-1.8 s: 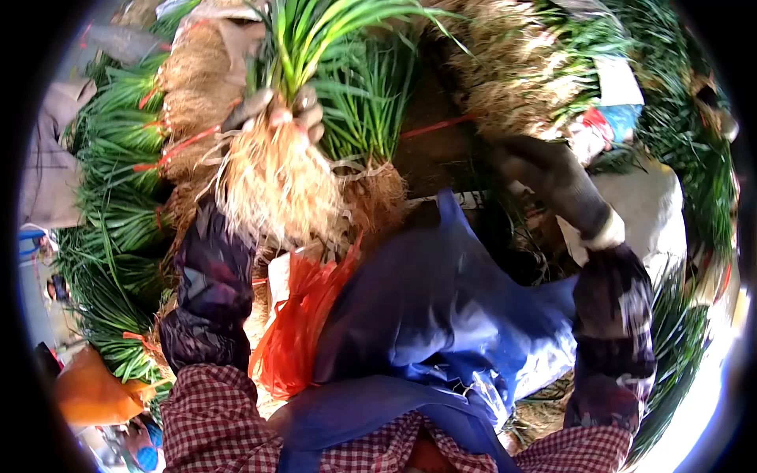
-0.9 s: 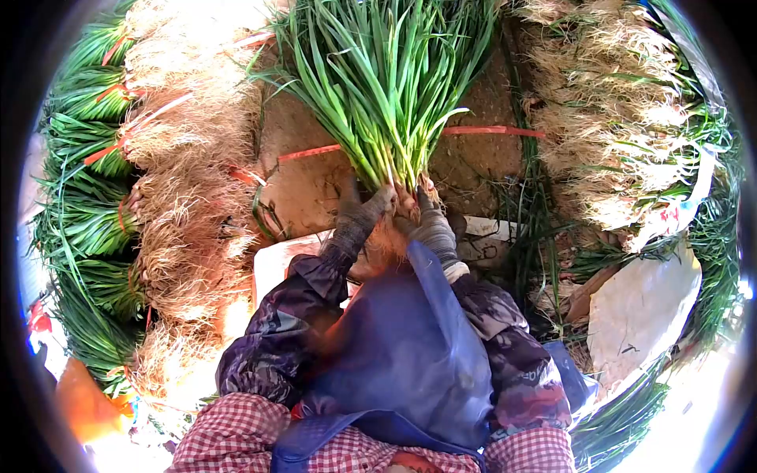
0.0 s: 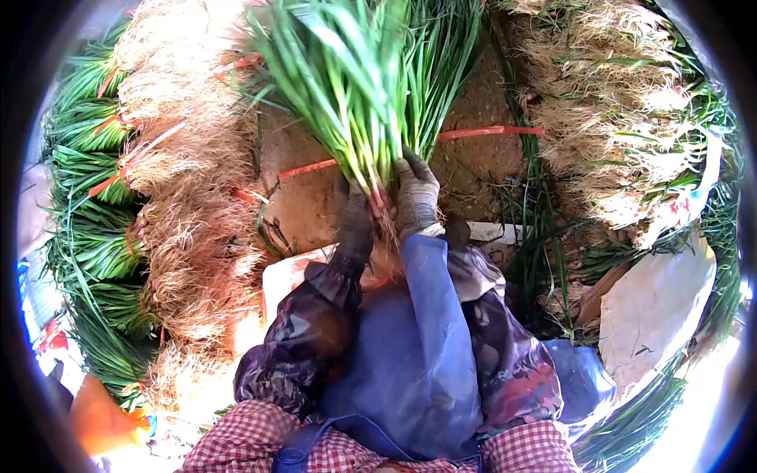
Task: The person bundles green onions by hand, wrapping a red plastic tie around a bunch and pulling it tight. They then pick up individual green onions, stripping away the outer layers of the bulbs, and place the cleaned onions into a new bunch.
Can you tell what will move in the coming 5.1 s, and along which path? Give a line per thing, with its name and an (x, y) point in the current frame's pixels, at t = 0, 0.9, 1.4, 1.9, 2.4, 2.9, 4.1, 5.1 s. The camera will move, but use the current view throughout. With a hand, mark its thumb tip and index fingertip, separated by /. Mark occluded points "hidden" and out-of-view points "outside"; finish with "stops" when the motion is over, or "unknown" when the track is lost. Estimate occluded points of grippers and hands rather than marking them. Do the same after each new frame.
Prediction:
bunch of green onions: (369, 118) (379, 133) (370, 118) (371, 117) (380, 127) stops
left hand: (350, 181)/(370, 179) (359, 160)/(351, 141) (414, 167)/(422, 149) (416, 171)/(427, 149) (380, 194)/(370, 194) (390, 207)/(375, 209) (393, 211)/(377, 215) (318, 171)/(308, 161)
right hand: (399, 162)/(400, 150) (413, 167)/(411, 155) (413, 206)/(413, 189) (389, 206)/(389, 192) (387, 206)/(386, 193) (384, 208)/(382, 195) (376, 212)/(373, 200) (498, 135)/(498, 120)

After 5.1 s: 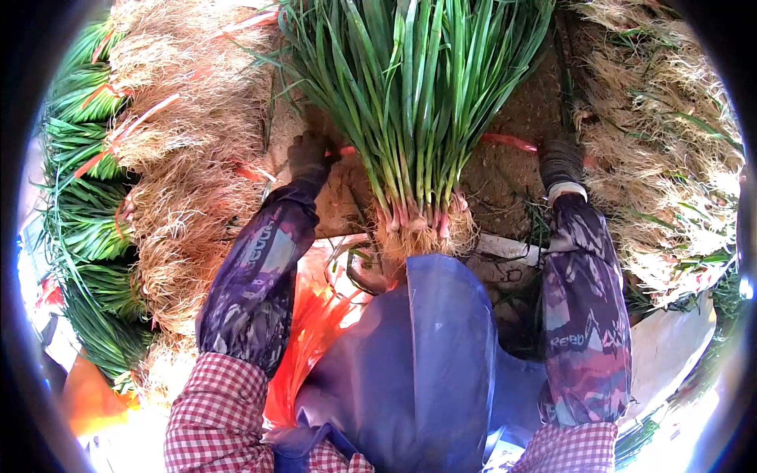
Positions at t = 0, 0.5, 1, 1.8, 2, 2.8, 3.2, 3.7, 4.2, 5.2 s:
bunch of green onions: (412, 112) (412, 112) (439, 90) (498, 91) (501, 94) (491, 85) (488, 95) (497, 92) (492, 87) (485, 85)
red plastic tie: (491, 138) (492, 146) (514, 140) (554, 129) (555, 133) (552, 146) (482, 138) (561, 117) (539, 124) (535, 123)
left hand: (335, 153)/(325, 140) (320, 150)/(313, 149) (420, 120)/(414, 118) (532, 145)/(528, 136) (529, 152)/(533, 133) (531, 149)/(520, 149) (544, 176)/(533, 171) (533, 163)/(531, 155) (535, 140)/(531, 144) (533, 138)/(527, 140)
right hand: (543, 146)/(546, 130) (517, 163)/(517, 171) (441, 137)/(444, 152) (515, 156)/(516, 151) (528, 142)/(526, 147) (451, 188)/(458, 186) (504, 239)/(501, 234) (559, 105)/(547, 101) (539, 166)/(539, 137) (534, 142)/(539, 126)

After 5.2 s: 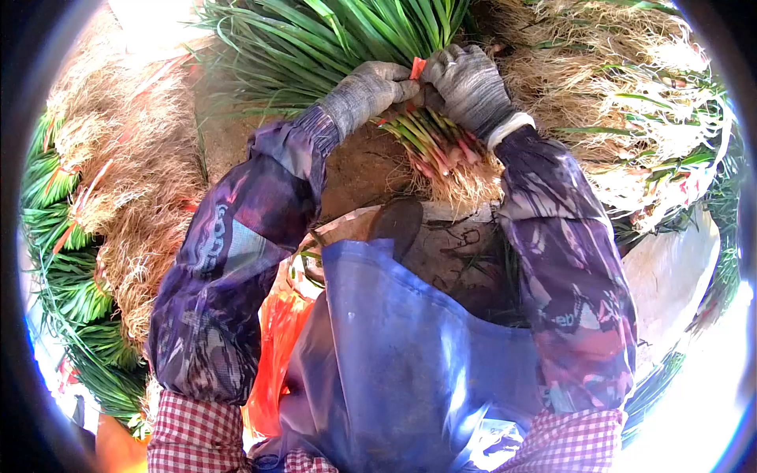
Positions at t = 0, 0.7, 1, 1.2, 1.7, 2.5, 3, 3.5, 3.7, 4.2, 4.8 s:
bunch of green onions: (373, 53) (376, 55) (379, 51) (376, 54) (375, 63) (331, 96) (339, 96) (361, 96) (359, 95) (369, 99) (360, 89)
red plastic tie: (418, 70) (405, 79) (401, 77) (412, 87) (433, 85) (401, 169) (346, 136) (317, 143) (330, 145) (399, 137) (423, 140)
left hand: (420, 86)/(419, 90) (401, 81)/(406, 77) (392, 79)/(402, 74) (398, 75)/(406, 72) (419, 84)/(421, 93) (418, 116)/(424, 111) (357, 92)/(361, 113) (347, 94)/(354, 102) (370, 84)/(379, 87) (411, 88)/(415, 86) (420, 107)/(427, 111)
right hand: (425, 89)/(426, 71) (428, 88)/(431, 73) (413, 86)/(417, 69) (429, 71)/(425, 72) (418, 131)/(406, 137) (342, 65)/(386, 44) (581, 116)/(568, 79) (541, 139)/(518, 117) (531, 142)/(504, 117) (557, 141)/(545, 130) (477, 123)/(473, 95)

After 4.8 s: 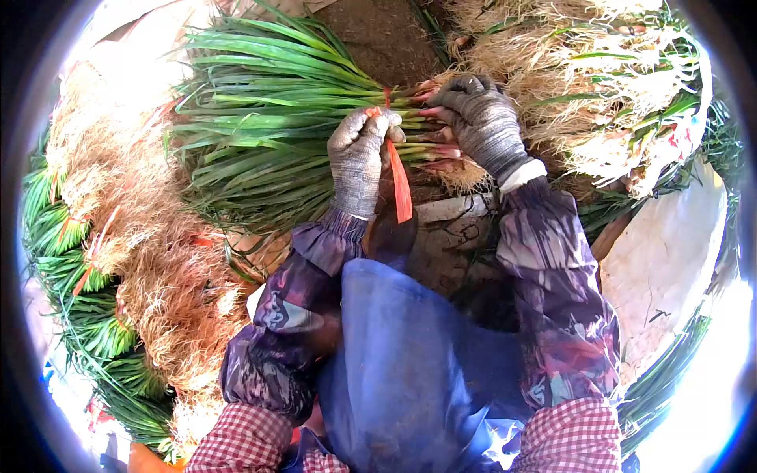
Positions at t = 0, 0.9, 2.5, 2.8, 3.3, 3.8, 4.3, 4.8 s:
bunch of green onions: (325, 112) (313, 128) (336, 99) (334, 85) (331, 98) (338, 95) (343, 91) (335, 116)
red plastic tie: (392, 148) (396, 120) (406, 108) (413, 129) (427, 91) (415, 114) (415, 130) (403, 155)
left hand: (383, 117)/(391, 120) (367, 178)/(371, 170) (404, 111)/(403, 88) (390, 124)/(400, 96) (403, 124)/(409, 80) (404, 110)/(419, 72) (396, 104)/(416, 69) (388, 129)/(405, 96)
right hand: (445, 121)/(436, 95) (396, 179)/(376, 144) (376, 144)/(370, 153) (401, 166)/(399, 154) (452, 70)/(441, 76) (419, 110)/(408, 120) (358, 260)/(374, 227) (514, 274)/(518, 267)

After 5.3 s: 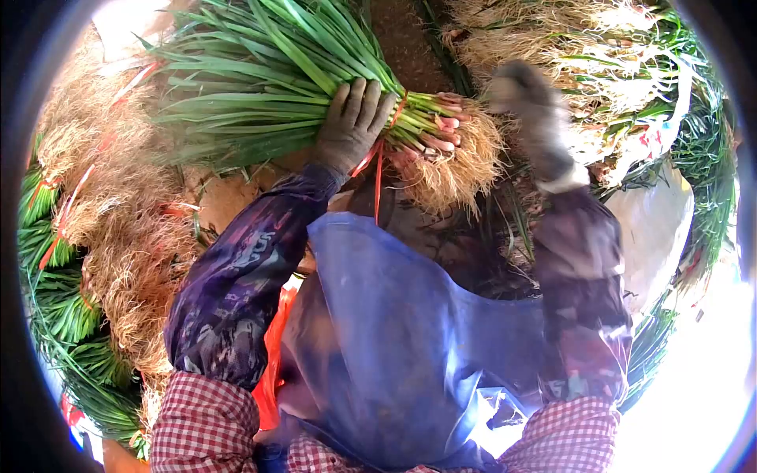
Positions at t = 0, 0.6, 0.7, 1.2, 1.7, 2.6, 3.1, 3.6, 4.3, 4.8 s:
bunch of green onions: (325, 95) (319, 107) (310, 117) (283, 152) (288, 147) (238, 4) hidden (92, 350) (104, 364) (92, 345)
red plastic tie: (383, 140) (370, 181) (359, 180) (358, 169) (354, 181) (303, 84) hidden (106, 385) (103, 391) (87, 368)
left hand: (373, 124)/(391, 94) (397, 112)/(410, 87) (399, 105)/(406, 90) (350, 180)/(349, 166) (336, 247)/(325, 232) (143, 140)/(207, 46) unknown
right hand: (496, 88)/(487, 80) (435, 178)/(434, 133) (437, 200)/(443, 158) (408, 159)/(408, 124) (396, 189)/(391, 165) (273, 102)/outside unknown

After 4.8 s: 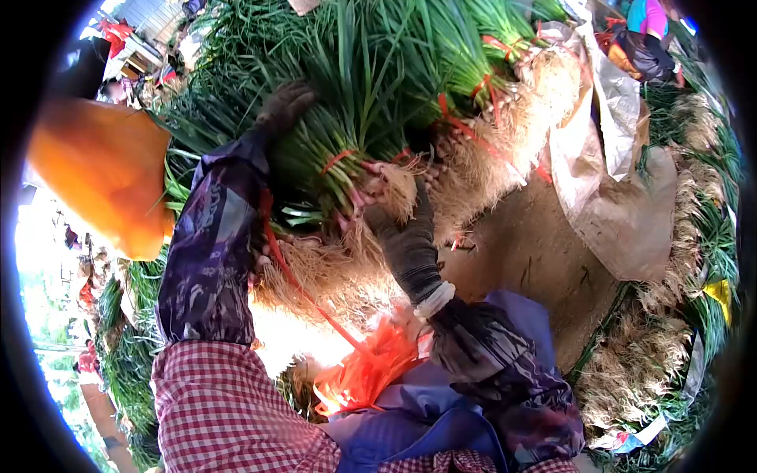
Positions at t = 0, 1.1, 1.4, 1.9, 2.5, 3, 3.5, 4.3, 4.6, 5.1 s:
bunch of green onions: (313, 142) (315, 145) (322, 150) (296, 153) (349, 161) stops
red plastic tie: (337, 160) (340, 183) (342, 177) (351, 175) (351, 175) (351, 175) (351, 175) hidden hidden hidden
bundle of red plastic ties: (367, 367) (367, 367) (367, 367) (367, 367) (410, 370) (512, 389) (414, 360) (431, 365) stops
red plastic tie: hidden hidden hidden hidden hidden hidden (557, 357) (537, 324) (543, 318) (568, 348)
left hand: (308, 98)/(316, 96) (330, 97)/(336, 90) (320, 93)/(325, 85) (352, 56)/(348, 36) (438, 350)/(429, 347) (516, 383)/(505, 378) (420, 344)/(423, 318) (502, 305)/(502, 296) (505, 299)/(511, 289) (552, 334)/(556, 318)
right hand: (369, 219)/(399, 183) (396, 245)/(425, 220) (402, 234)/(434, 199) (588, 329)/(588, 306) (580, 384)/(578, 374) (558, 370)/(555, 355) (634, 372)/(631, 369) (584, 363)/(581, 361) (587, 363)/(583, 360) (561, 432)/(567, 422)

